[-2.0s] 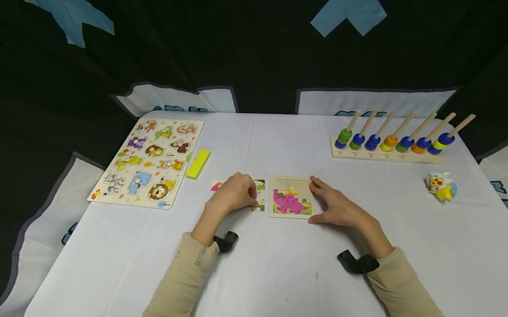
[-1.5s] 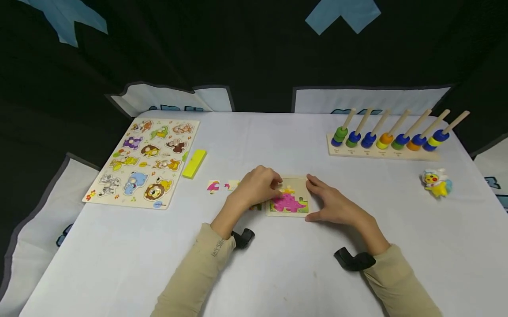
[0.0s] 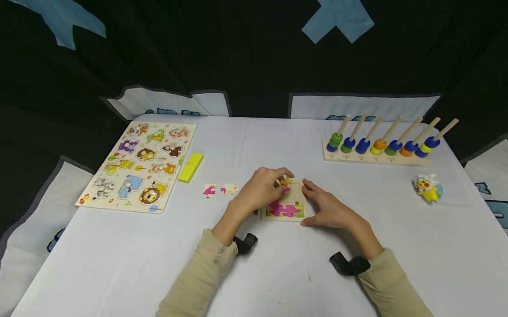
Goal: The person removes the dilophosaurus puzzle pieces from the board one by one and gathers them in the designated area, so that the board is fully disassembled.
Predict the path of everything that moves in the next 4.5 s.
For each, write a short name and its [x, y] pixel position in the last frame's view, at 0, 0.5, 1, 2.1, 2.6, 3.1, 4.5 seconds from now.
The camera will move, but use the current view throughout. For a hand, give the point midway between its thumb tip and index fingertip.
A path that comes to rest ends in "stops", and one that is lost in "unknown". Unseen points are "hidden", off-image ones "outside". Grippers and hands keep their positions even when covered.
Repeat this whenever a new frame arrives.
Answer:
pink and yellow cross-shaped puzzle piece: [285, 185] [243, 172] [227, 192] [230, 207] [228, 210] [227, 212] hidden
left hand: [282, 183] [241, 171] [223, 188] [223, 204] [220, 210] [220, 206] [268, 198]

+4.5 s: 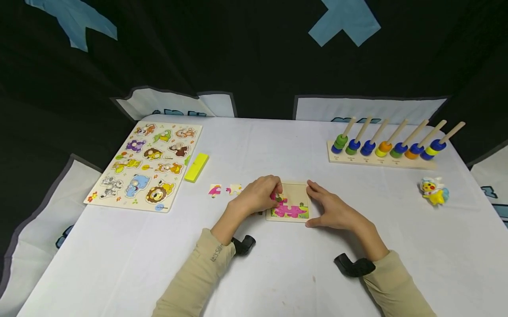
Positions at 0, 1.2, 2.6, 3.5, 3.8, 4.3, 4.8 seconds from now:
pink puzzle piece with green bush: [279, 200] [278, 200] [217, 192] [214, 211] stops
left hand: [272, 199] [276, 201] [214, 185] [212, 208] [211, 208] [208, 208] [209, 201]

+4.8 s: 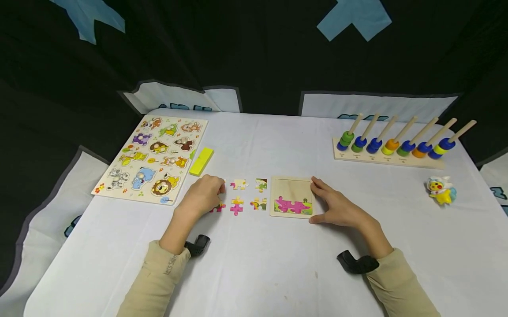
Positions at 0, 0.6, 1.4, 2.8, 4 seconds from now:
green corner puzzle piece with pink tail: [306, 209] [306, 209] [308, 209] [307, 207] [310, 190]
left hand: [214, 196] [264, 195] [300, 209] [301, 209] [308, 196]

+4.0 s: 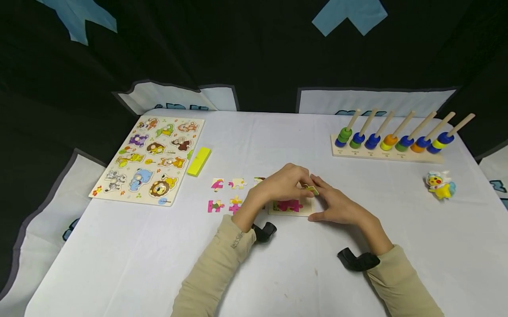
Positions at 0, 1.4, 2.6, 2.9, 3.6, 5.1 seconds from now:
green corner puzzle piece with pink tail: [309, 188] [262, 207] [256, 229] stops
left hand: [306, 195] [260, 207] [252, 226] [252, 227] [256, 218] [288, 201]

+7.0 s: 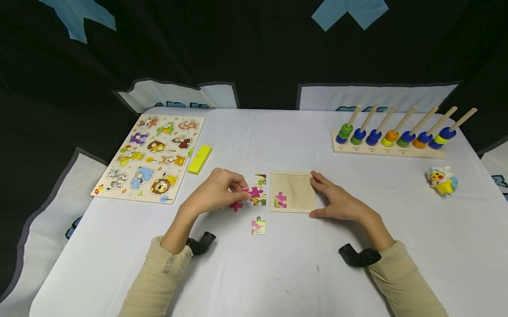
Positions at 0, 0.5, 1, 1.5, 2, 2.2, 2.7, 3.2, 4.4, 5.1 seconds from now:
pink dinosaur belly puzzle piece: [253, 192] [236, 226] stops
pink and green corner puzzle piece: [280, 202] [280, 202] [280, 202] [280, 202] [280, 202] [280, 202] [281, 201] [281, 201] [283, 197] [257, 176]
left hand: [243, 198] [223, 225] [224, 227] [222, 226] [233, 216] [248, 206] [275, 199] [275, 199] [274, 199] [253, 179]

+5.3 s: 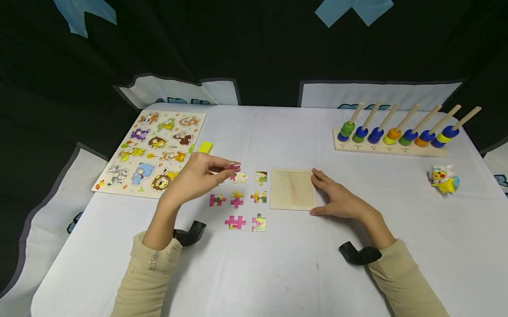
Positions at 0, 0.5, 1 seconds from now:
pink and green corner puzzle piece: [233, 169] [210, 202] hidden
left hand: [232, 173] [204, 205] unknown

